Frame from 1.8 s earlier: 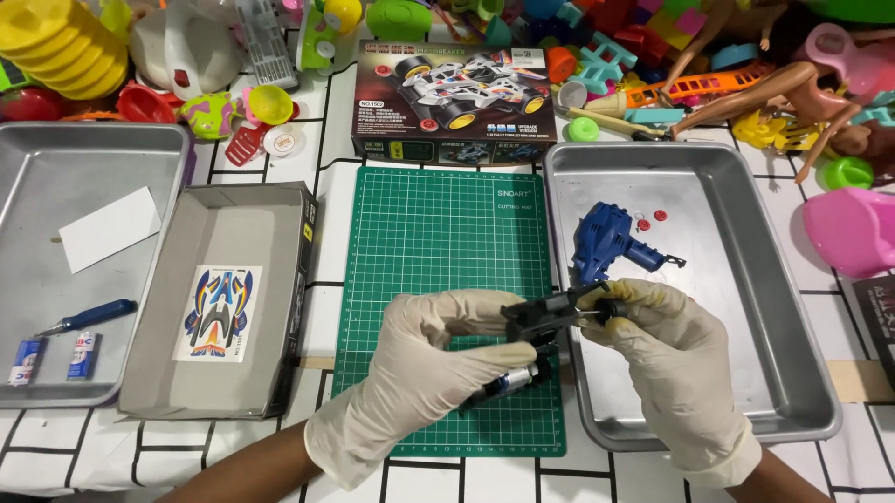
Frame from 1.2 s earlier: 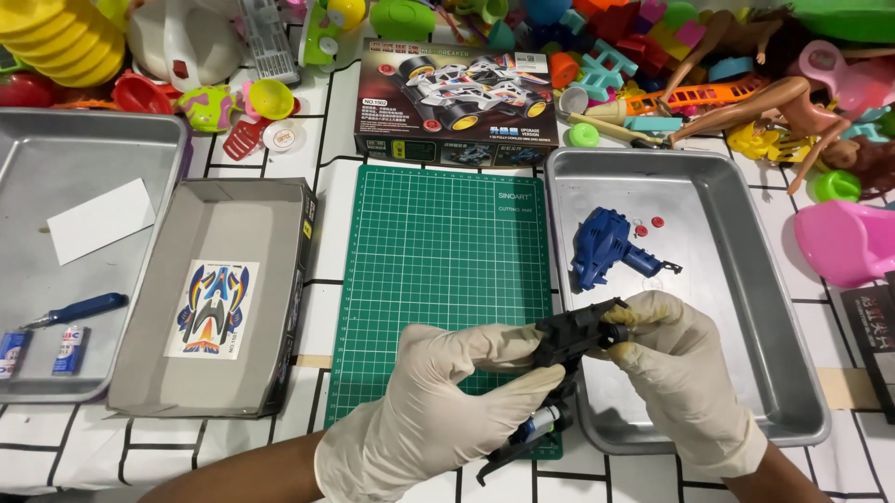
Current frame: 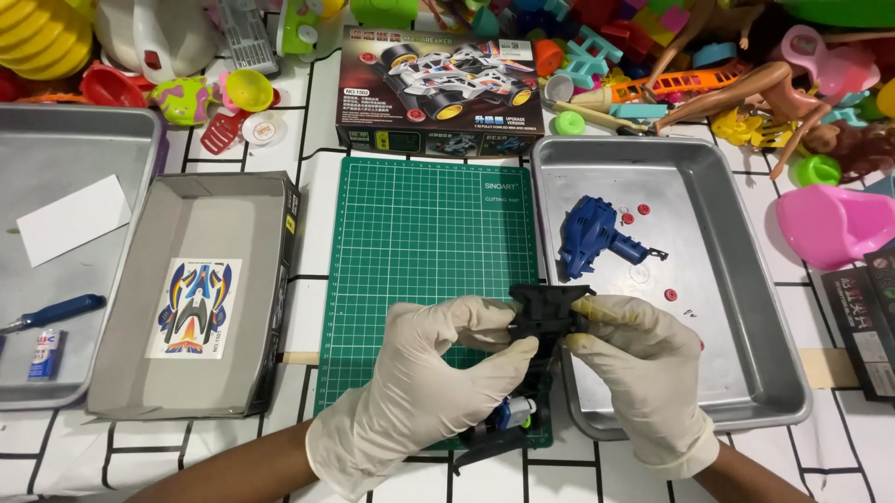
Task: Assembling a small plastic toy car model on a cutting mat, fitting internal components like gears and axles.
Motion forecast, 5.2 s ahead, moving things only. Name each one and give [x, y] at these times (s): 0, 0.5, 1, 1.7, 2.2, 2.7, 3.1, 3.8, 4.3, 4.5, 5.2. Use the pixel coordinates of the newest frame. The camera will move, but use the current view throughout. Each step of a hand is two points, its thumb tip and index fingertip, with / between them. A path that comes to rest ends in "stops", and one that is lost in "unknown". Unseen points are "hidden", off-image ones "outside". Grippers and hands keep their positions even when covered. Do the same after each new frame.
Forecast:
black toy car chassis: [529, 366] [481, 312] [469, 335] [440, 334] [434, 343] [419, 290] [423, 290] [487, 346] [499, 385] [493, 387] [506, 398]
black wheel with metal axle: [579, 321] [521, 276] [494, 289] [426, 277] [417, 297] [408, 318] [401, 334] [496, 378] [496, 420] [496, 423] [512, 439]
black wheel: hidden [652, 339] [652, 339] [652, 339] [644, 337] [648, 292] [642, 289] [600, 285] [536, 352] [534, 353] [539, 359]
left hand: [535, 346]/[517, 326] [470, 294]/[474, 250] [454, 301]/[441, 260] [371, 307]/[403, 272] [411, 335]/[400, 309] [419, 305]/[370, 314] [393, 337]/[436, 277] [506, 390]/[485, 280] [495, 433]/[533, 322] [507, 409]/[501, 320] [518, 416]/[493, 354]
right hand: [572, 342]/[588, 312] [549, 332]/[533, 277] [526, 330]/[513, 283] [690, 261]/[676, 230] [651, 346]/[640, 322] [655, 312]/[645, 280] [651, 305]/[631, 277] [613, 296]/[608, 283] [556, 364]/[544, 342] [554, 360]/[543, 340] [560, 362]/[549, 354]

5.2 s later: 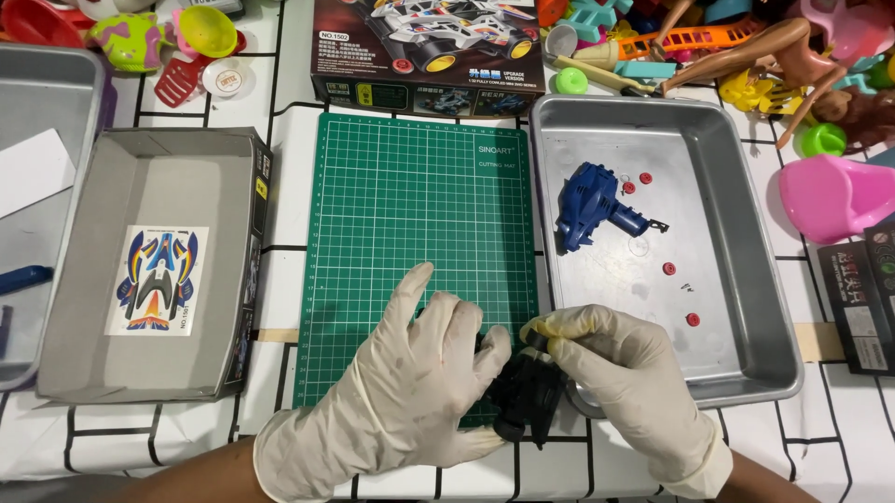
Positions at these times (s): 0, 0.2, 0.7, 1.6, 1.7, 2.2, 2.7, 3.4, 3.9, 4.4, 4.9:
black toy car chassis: [503, 384] [502, 384] [499, 372] [511, 376] [512, 377] [515, 376] [517, 371] [411, 273] [434, 337] [453, 287] [454, 288]
black wheel with metal axle: [509, 428] [509, 426] [509, 409] [526, 414] [527, 415] [529, 414] [531, 404] [455, 286] [478, 292] [422, 241] [414, 255]
black wheel: [537, 340] [536, 339] [531, 334] hidden hidden hidden hidden [426, 233] [415, 263] [402, 297] [413, 319]
blue car body shell: [586, 204] [586, 204] [586, 204] [586, 204] [586, 204] [586, 204] [586, 204] [586, 204] [586, 204] [617, 229] [620, 218]
left hand: [516, 403]/[488, 336] [524, 414]/[487, 335] [498, 434]/[496, 314] [467, 355]/[490, 335] [469, 352]/[491, 333] [485, 346]/[490, 336] [504, 441]/[503, 303] [412, 338]/[372, 261] [385, 332]/[471, 284] [411, 292]/[394, 231] [406, 352]/[405, 233]
right hand: [557, 341]/[546, 333] [558, 343]/[547, 330] [552, 339]/[540, 331] [505, 406]/[531, 303] [507, 405]/[527, 310] [508, 402]/[527, 317] [510, 396]/[531, 314] [605, 282]/[621, 202] [652, 240]/[613, 176] [608, 255]/[637, 190] [633, 253]/[633, 196]

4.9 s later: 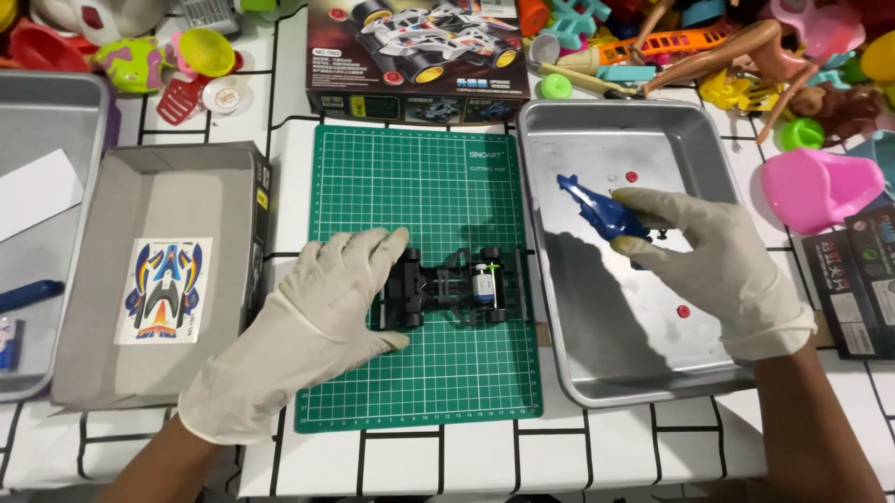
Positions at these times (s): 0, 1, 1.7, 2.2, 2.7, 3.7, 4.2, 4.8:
black toy car chassis: [450, 288] [424, 291] [463, 283] [457, 291] [499, 339] [492, 354] stops
blue car body shell: [607, 214] [451, 283] [455, 282] [443, 300] [492, 361] [496, 375] [491, 368] [491, 366]
left hand: [406, 351]/[401, 236] [429, 355]/[423, 266] [442, 311]/[429, 264] [433, 337]/[416, 279] [494, 397]/[515, 313] [522, 384]/[521, 334] [515, 394]/[512, 323] [514, 391]/[513, 353]
right hand: [620, 247]/[618, 193] [463, 305]/[442, 266] [483, 294]/[536, 283] [491, 295]/[514, 258] [520, 370]/[552, 316] [530, 375]/[529, 322] [530, 383]/[517, 323] [530, 383]/[514, 317]

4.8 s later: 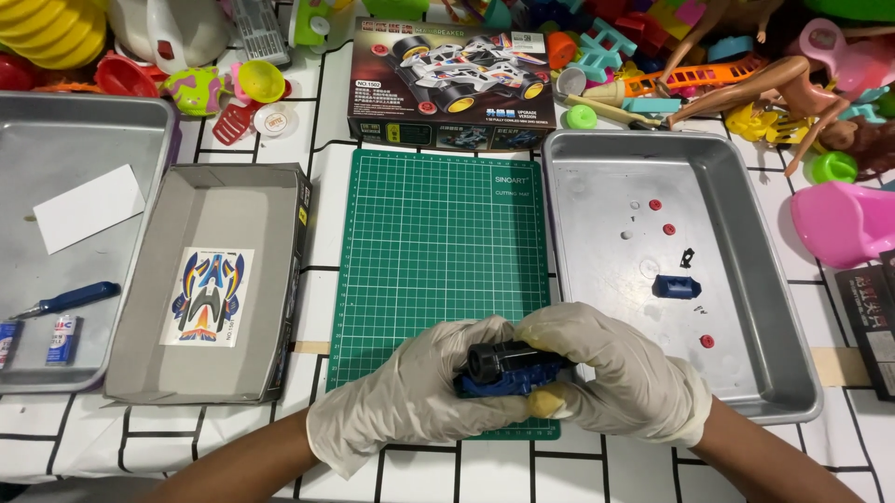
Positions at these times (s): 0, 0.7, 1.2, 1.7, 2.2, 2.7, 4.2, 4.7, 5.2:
black toy car chassis: [509, 363] [509, 365] [515, 329] [493, 315] [487, 306] [487, 309] [482, 292] [492, 325] [509, 337]
blue car body shell: [509, 380] [506, 381] [508, 351] [490, 318] [486, 308] [487, 312] [482, 310] [492, 347] [508, 361]
blue rear spoiler: [675, 286] [675, 286] [675, 286] [676, 284] [677, 282] [623, 267] [548, 331] [524, 350] [530, 375]
left hand: [531, 405]/[530, 369] [529, 408]/[527, 374] [534, 376]/[529, 350] [507, 322]/[504, 327] [504, 302]/[510, 298] [525, 309]/[519, 315] [508, 329]/[499, 316] [518, 365]/[504, 323] [523, 380]/[509, 313]
right hand: [546, 399]/[532, 335] [537, 398]/[533, 339] [542, 353]/[538, 297] [605, 270]/[604, 220] [689, 293]/[685, 277] [619, 277]/[612, 249] [580, 302]/[556, 299] [547, 345]/[554, 328] [556, 368]/[560, 356]

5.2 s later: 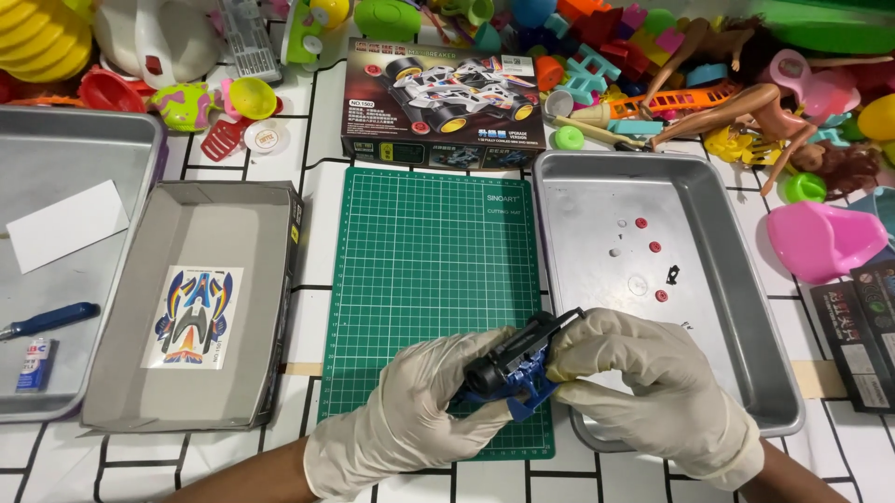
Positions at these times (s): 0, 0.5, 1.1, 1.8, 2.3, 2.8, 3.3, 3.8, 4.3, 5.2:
black toy car chassis: [510, 359] [513, 377] [513, 362] [529, 438] [531, 376] [495, 345] [513, 353] [514, 358] [517, 371] [502, 327]
blue car body shell: [510, 384] [527, 402] [526, 380] [549, 459] [520, 398] [493, 361] [529, 374] [527, 387] [525, 403] [490, 349]
blue rear spoiler: [531, 397] [540, 418] [534, 404] [561, 459] [548, 401] [520, 360] [527, 380] [526, 394] [533, 401] [516, 336]
small black body clip: [673, 275] [673, 275] [673, 275] [673, 275] [673, 275] [679, 267] [556, 359] hidden hidden hidden
left hand: [525, 403]/[510, 335] [509, 416]/[512, 348] [518, 401]/[505, 339] [509, 450]/[525, 426] [518, 383]/[552, 381] [485, 350]/[475, 354] [513, 386]/[501, 324] [512, 390]/[501, 327] [518, 400]/[513, 350] [491, 327]/[478, 332]
right hand: [557, 390]/[561, 378] [562, 400]/[568, 383] [550, 391]/[565, 384] [561, 474]/[525, 385] [595, 422]/[572, 293] [677, 276]/[679, 277] [562, 371]/[569, 356] [553, 356]/[544, 353] [575, 381]/[588, 305] [560, 320]/[565, 243]

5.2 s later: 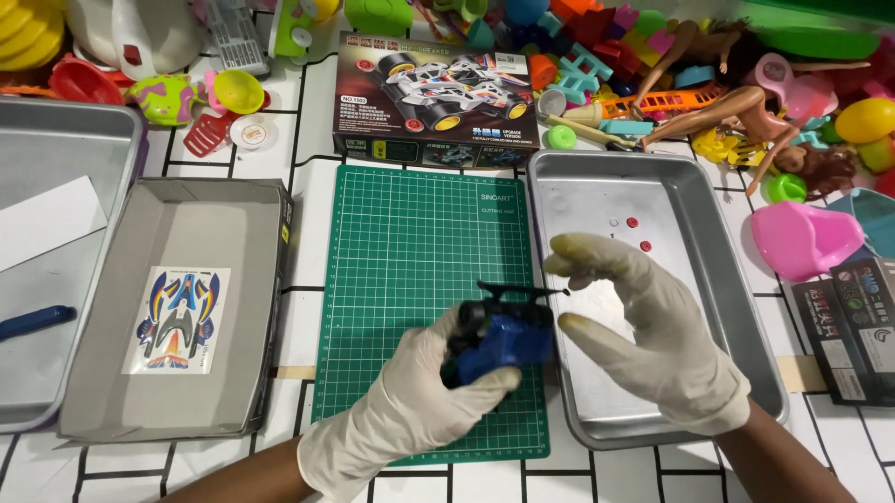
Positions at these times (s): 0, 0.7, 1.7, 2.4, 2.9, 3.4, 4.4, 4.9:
black toy car chassis: [501, 330] [461, 330] [459, 345] [450, 358] [450, 361] [453, 361] [460, 360] [451, 364]
black wheel: hidden [491, 368] [441, 403] hidden hidden hidden hidden hidden
blue car body shell: [489, 352] [461, 333] [451, 343] [447, 366] [444, 368] [445, 367] [463, 373] [453, 376]
blue rear spoiler: [517, 340] [466, 282] [480, 314] [474, 349] [478, 355] [479, 356] [488, 368] [478, 374]
red guide roller: hidden hidden [678, 271] [583, 330] [515, 372] [517, 379] [496, 411] [481, 409]
red guide roller: [684, 352] [684, 352] [684, 352] [684, 352] [684, 352] [684, 352] [577, 356] [517, 359]
left hand: [491, 330]/[476, 334] [470, 322]/[425, 260] [460, 374]/[454, 279] [460, 409]/[445, 311] [458, 413]/[456, 314] [460, 410]/[458, 315] [466, 407]/[486, 332] [478, 407]/[480, 337]
right hand: [561, 323]/[567, 246] [614, 268]/[614, 220] [676, 279]/[676, 263] [520, 475]/[502, 447] [518, 383]/[523, 377] [512, 408]/[541, 403] [620, 332]/[626, 322] [517, 360]/[518, 344]

